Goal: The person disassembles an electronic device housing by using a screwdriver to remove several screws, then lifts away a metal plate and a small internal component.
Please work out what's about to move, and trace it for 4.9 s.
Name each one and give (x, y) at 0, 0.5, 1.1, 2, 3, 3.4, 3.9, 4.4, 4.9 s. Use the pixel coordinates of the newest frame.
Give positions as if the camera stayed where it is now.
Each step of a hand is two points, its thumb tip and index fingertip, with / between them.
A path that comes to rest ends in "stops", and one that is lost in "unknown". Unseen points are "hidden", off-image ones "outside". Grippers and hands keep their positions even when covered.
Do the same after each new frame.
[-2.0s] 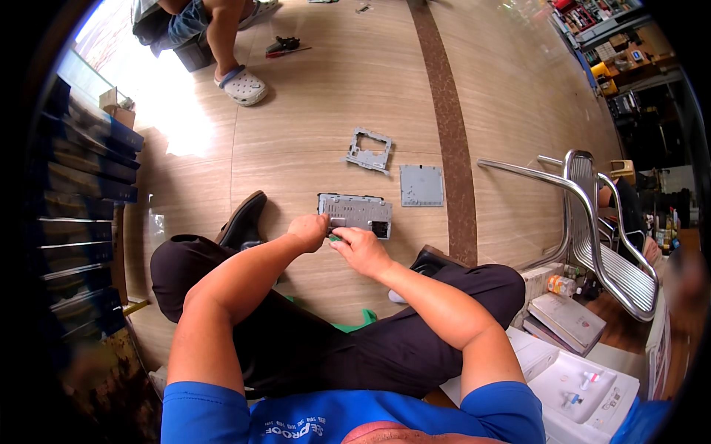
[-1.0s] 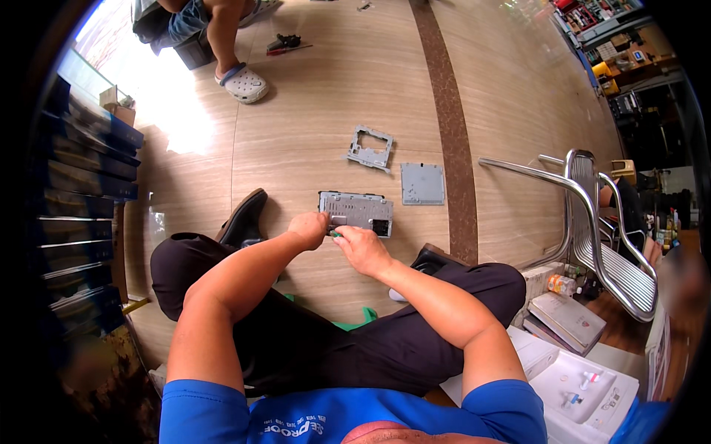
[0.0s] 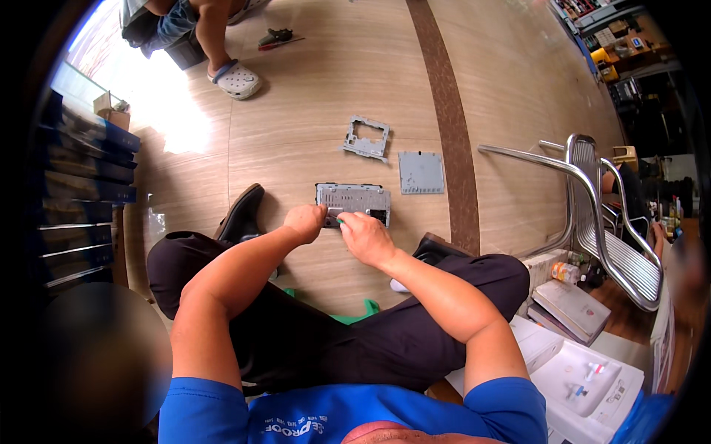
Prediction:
green-handled screwdriver: (339, 221) (340, 220) (351, 213) (369, 180) (420, 189) (417, 189) (424, 207) (424, 223) (420, 211)
left hand: (317, 219)/(317, 217) (318, 217)/(317, 217) (318, 218)/(315, 217) (346, 158)/(345, 161) (401, 141)/(397, 137) (397, 148)/(385, 143) (380, 169)/(366, 157) (340, 177)/(328, 166) (313, 181)/(305, 164)
right hand: (343, 226)/(341, 218) (344, 226)/(343, 219) (353, 211)/(353, 207) (386, 162)/(378, 171) (421, 135)/(408, 141) (416, 142)/(409, 149) (418, 193)/(423, 201) (415, 198)/(416, 202) (413, 184)/(414, 188)

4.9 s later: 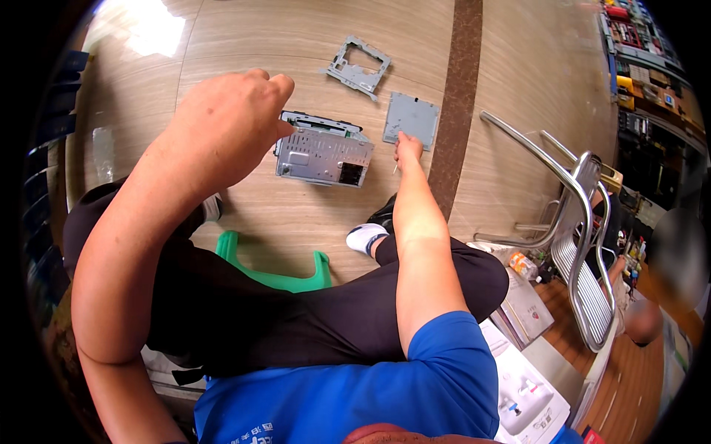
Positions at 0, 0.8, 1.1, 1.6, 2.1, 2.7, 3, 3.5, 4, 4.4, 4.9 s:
green-handled screwdriver: (398, 162) (401, 150) (351, 194) (320, 180) (306, 183) (301, 176) stops
left hand: (275, 125)/(269, 97) (278, 174)/(274, 153) (271, 199)/(266, 180) (254, 205)/(265, 172) (262, 195)/(281, 162) (255, 194)/(282, 159) (256, 193)/(284, 159) unknown
right hand: (398, 130)/(398, 134) (404, 136)/(410, 128) (344, 196)/(351, 185) (320, 183)/(328, 178) (312, 194)/(318, 194) (310, 194)/(314, 189) (308, 194)/(309, 186) (307, 192)/(308, 182) (301, 189)/(306, 186) (303, 188)/(308, 185) (306, 186)/(306, 179)

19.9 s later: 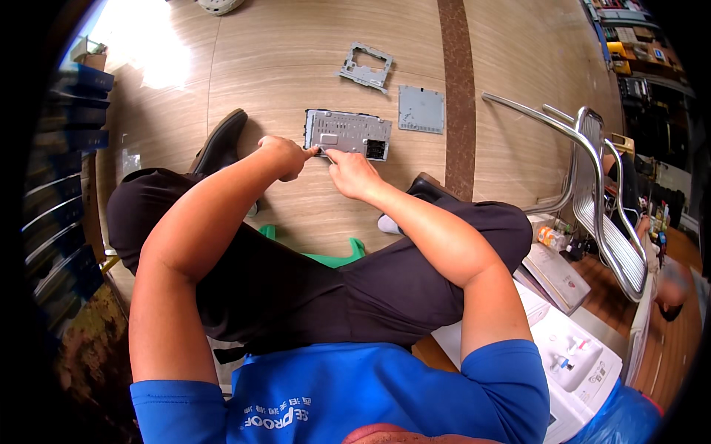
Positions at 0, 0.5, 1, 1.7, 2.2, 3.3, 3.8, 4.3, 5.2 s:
green-handled screwdriver: (328, 158) (326, 159) (321, 151) hidden hidden (343, 158) (332, 160) (330, 157) (326, 160)
left hand: (285, 171)/(316, 149) (284, 173)/(314, 151) (293, 179)/(311, 151) (292, 178)/(310, 153) (300, 154)/(304, 142) (306, 162)/(307, 159) (295, 171)/(310, 148) (298, 173)/(314, 151) (291, 174)/(308, 149)
right hand: (333, 164)/(330, 159) (331, 167)/(326, 158) (328, 162)/(325, 161) (327, 169)/(326, 166) (321, 168)/(321, 166) (352, 166)/(357, 166) (335, 171)/(340, 160) (336, 163)/(334, 160) (331, 164)/(327, 168)

